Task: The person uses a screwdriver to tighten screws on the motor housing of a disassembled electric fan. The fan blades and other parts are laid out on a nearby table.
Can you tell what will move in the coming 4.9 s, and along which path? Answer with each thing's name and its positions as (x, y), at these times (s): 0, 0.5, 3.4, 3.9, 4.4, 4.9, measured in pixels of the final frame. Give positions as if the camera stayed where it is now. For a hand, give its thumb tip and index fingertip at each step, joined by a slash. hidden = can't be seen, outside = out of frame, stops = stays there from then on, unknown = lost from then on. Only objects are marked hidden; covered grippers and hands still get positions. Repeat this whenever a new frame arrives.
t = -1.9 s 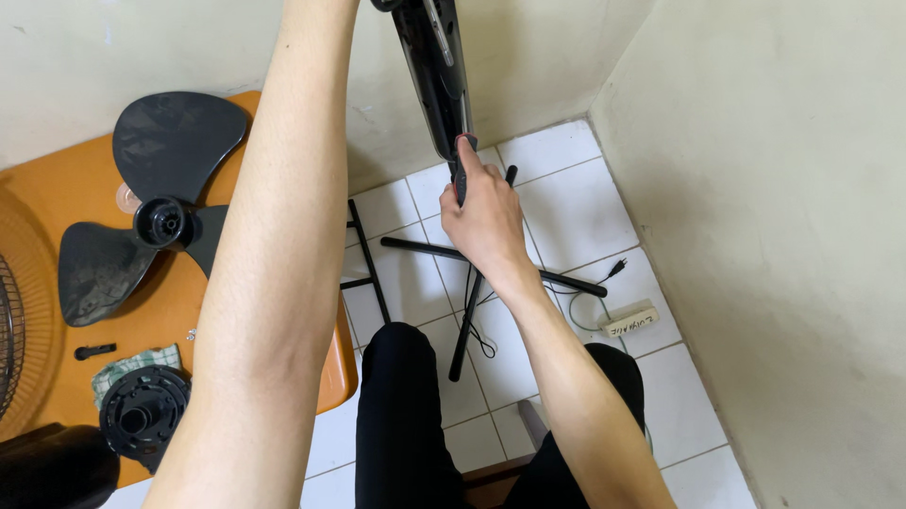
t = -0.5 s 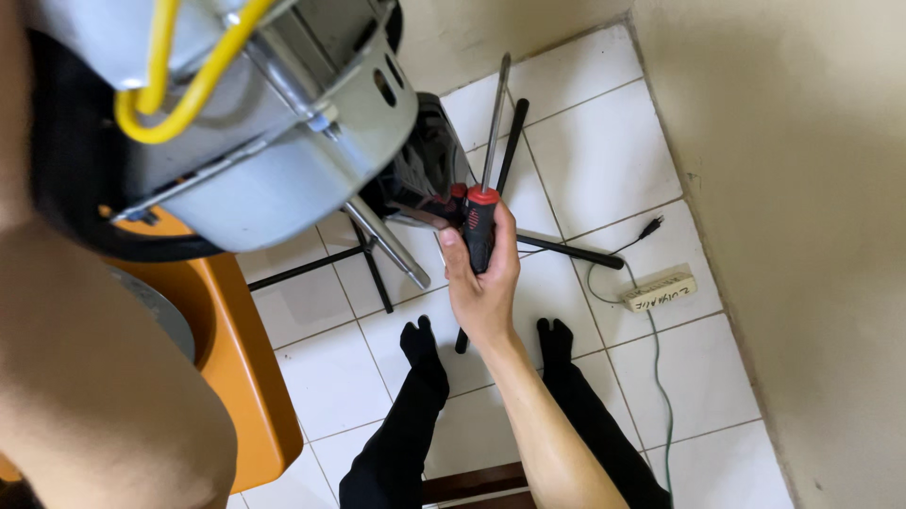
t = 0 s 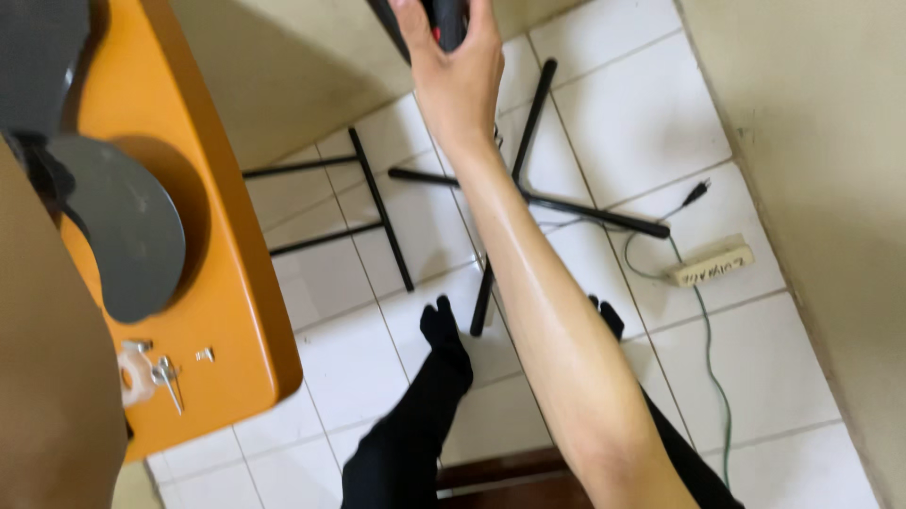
red and black screwdriver: (449, 17) outside (410, 91) (399, 113) (488, 230) (511, 261)
black fan stand with exposed motor: (411, 21) (369, 5) hidden hidden (336, 328) (359, 436)
left hand: (513, 26)/(477, 20) outside unknown
right hand: outside outside (422, 74)/(406, 111) (405, 108)/(399, 134) (481, 229)/(475, 246) (521, 254)/(493, 260)

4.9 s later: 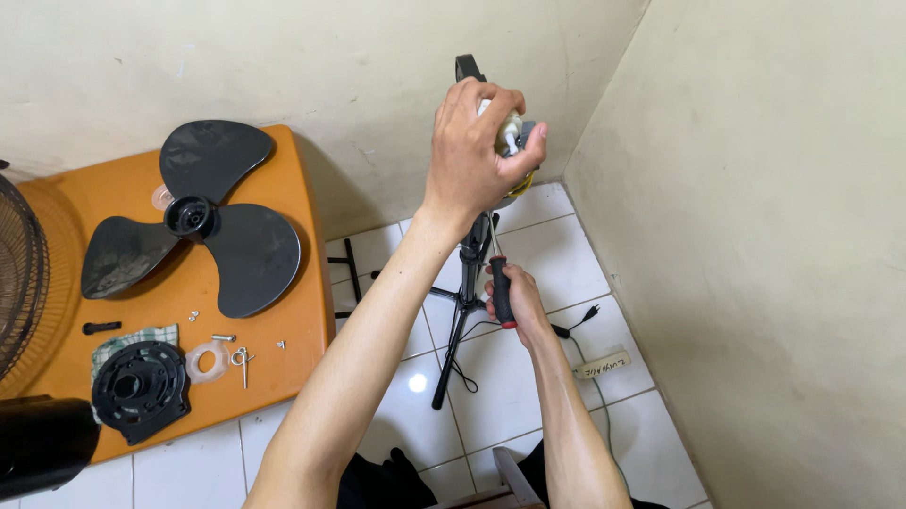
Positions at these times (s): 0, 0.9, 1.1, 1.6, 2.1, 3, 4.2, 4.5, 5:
red and black screwdriver: (500, 271) (497, 288) (493, 287) (495, 292) (495, 288) (495, 278) (493, 280) (494, 268) (491, 277)
black fan stand with exposed motor: (476, 230) (474, 259) (471, 265) (469, 263) (468, 265) (475, 256) stops
left hand: (540, 130)/(518, 112) (522, 172)/(508, 146) (515, 173)/(501, 151) (514, 168)/(499, 144) stops
right hand: (507, 266)/(488, 272) (489, 277)/(492, 279) (491, 278)/(483, 281) (490, 288)/(496, 282) (487, 276)/(492, 272) (487, 274)/(496, 270) (493, 266)/(495, 266) (487, 272)/(502, 263) (497, 263)/(485, 263)

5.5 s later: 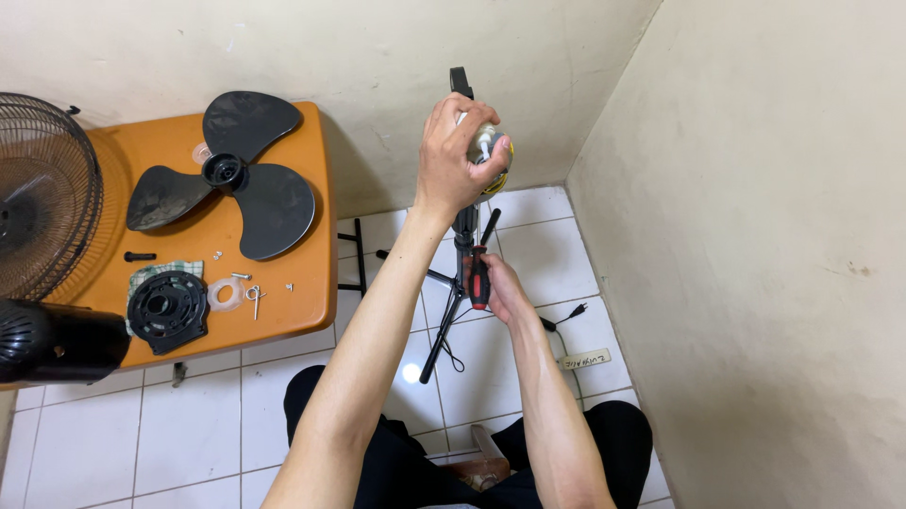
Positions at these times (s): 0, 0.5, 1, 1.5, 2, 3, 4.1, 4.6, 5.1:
red and black screwdriver: (478, 262) (483, 261) (483, 259) (487, 261) (488, 267) (505, 291) (540, 340) (498, 348) (388, 322)
black fan stand with exposed motor: (466, 221) (466, 220) (466, 221) (466, 221) (466, 222) (464, 220) (465, 200) stops
small silver screw: hidden hidden hidden hidden hidden hidden (517, 255) (464, 270) hidden
left hand: (503, 142)/(493, 126) (504, 140)/(493, 124) (504, 141)/(492, 124) (503, 140)/(492, 125) (501, 141)/(490, 125) (491, 142)/(496, 130) (491, 274)/(490, 244) (459, 282)/(464, 272) (298, 306)/(293, 295)
right hand: (483, 253)/(467, 260) (487, 256)/(472, 261) (487, 253)/(475, 259) (491, 251)/(488, 251) (480, 264)/(493, 261) (498, 291)/(512, 287) (536, 355)/(549, 343) (496, 363)/(508, 350) (387, 332)/(397, 321)

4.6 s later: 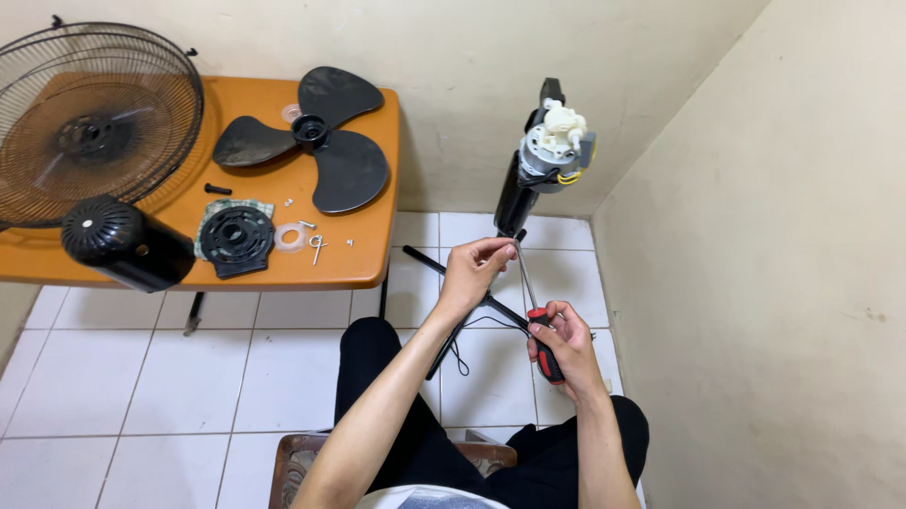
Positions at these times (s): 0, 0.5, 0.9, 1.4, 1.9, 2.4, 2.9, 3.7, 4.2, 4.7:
red and black screwdriver: (537, 315) (434, 280) (417, 279) (429, 283) (499, 263) (509, 252) (507, 246) (525, 245) (533, 245) (547, 245)
small silver screw: (515, 243) hidden hidden hidden (346, 244) stops
left hand: (511, 251)/(516, 244) (352, 252)/(348, 242) (341, 247)/(341, 240) (335, 247)/(337, 235) (426, 235)/(419, 216) (528, 118)/(526, 107) (511, 145)/(528, 147) (523, 192)/(520, 148) (530, 197)/(516, 154) (541, 195)/(516, 156)
right hand: (533, 328)/(545, 319) (432, 289)/(442, 281) (415, 287)/(425, 279) (427, 293)/(436, 284) (503, 265)/(499, 259) (512, 255)/(509, 251) (516, 248)/(507, 246) (522, 252)/(531, 249) (530, 253)/(541, 254) (543, 247)/(541, 256)

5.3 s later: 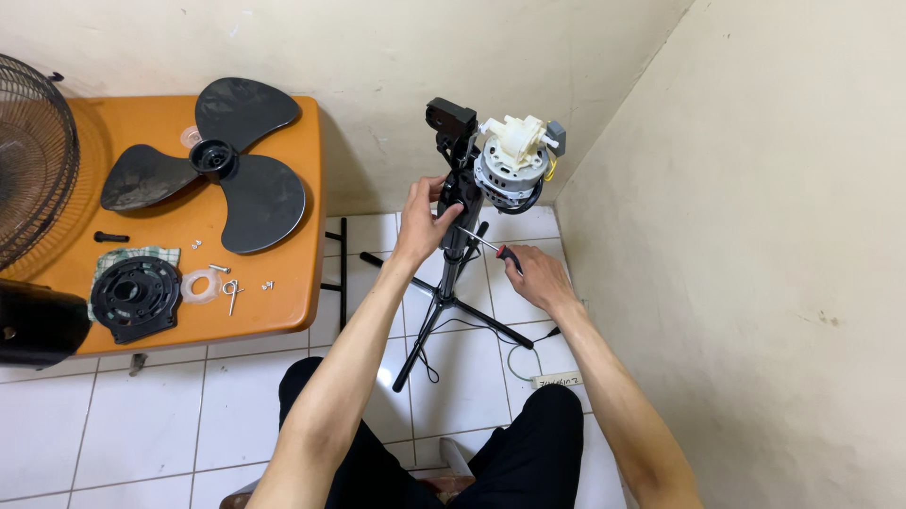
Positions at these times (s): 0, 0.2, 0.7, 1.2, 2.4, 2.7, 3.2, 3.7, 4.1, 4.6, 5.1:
left hand: (461, 208)/(443, 179) (447, 200)/(443, 179) (445, 204)/(442, 178) (433, 247)/(425, 216) (438, 251)/(428, 206) (437, 246)/(428, 205) (443, 232)/(429, 190) stops

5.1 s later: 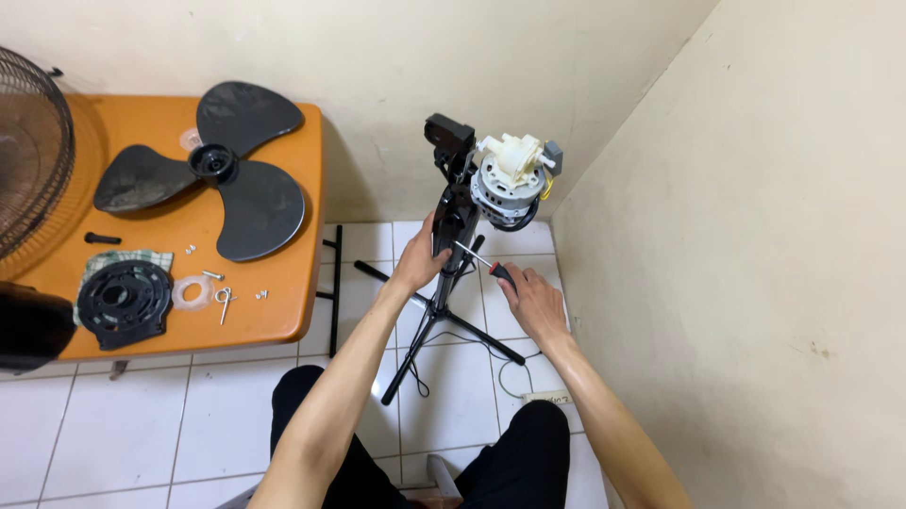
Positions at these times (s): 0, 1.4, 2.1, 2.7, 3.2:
left hand: (448, 252)/(433, 206) (458, 245)/(433, 195) (482, 223)/(447, 190) (468, 253)/(448, 184) (454, 260)/(447, 181)
right hand: (502, 283)/(509, 270) (512, 299)/(521, 280) (513, 301)/(520, 284) (511, 295)/(518, 277) (517, 290)/(521, 276)

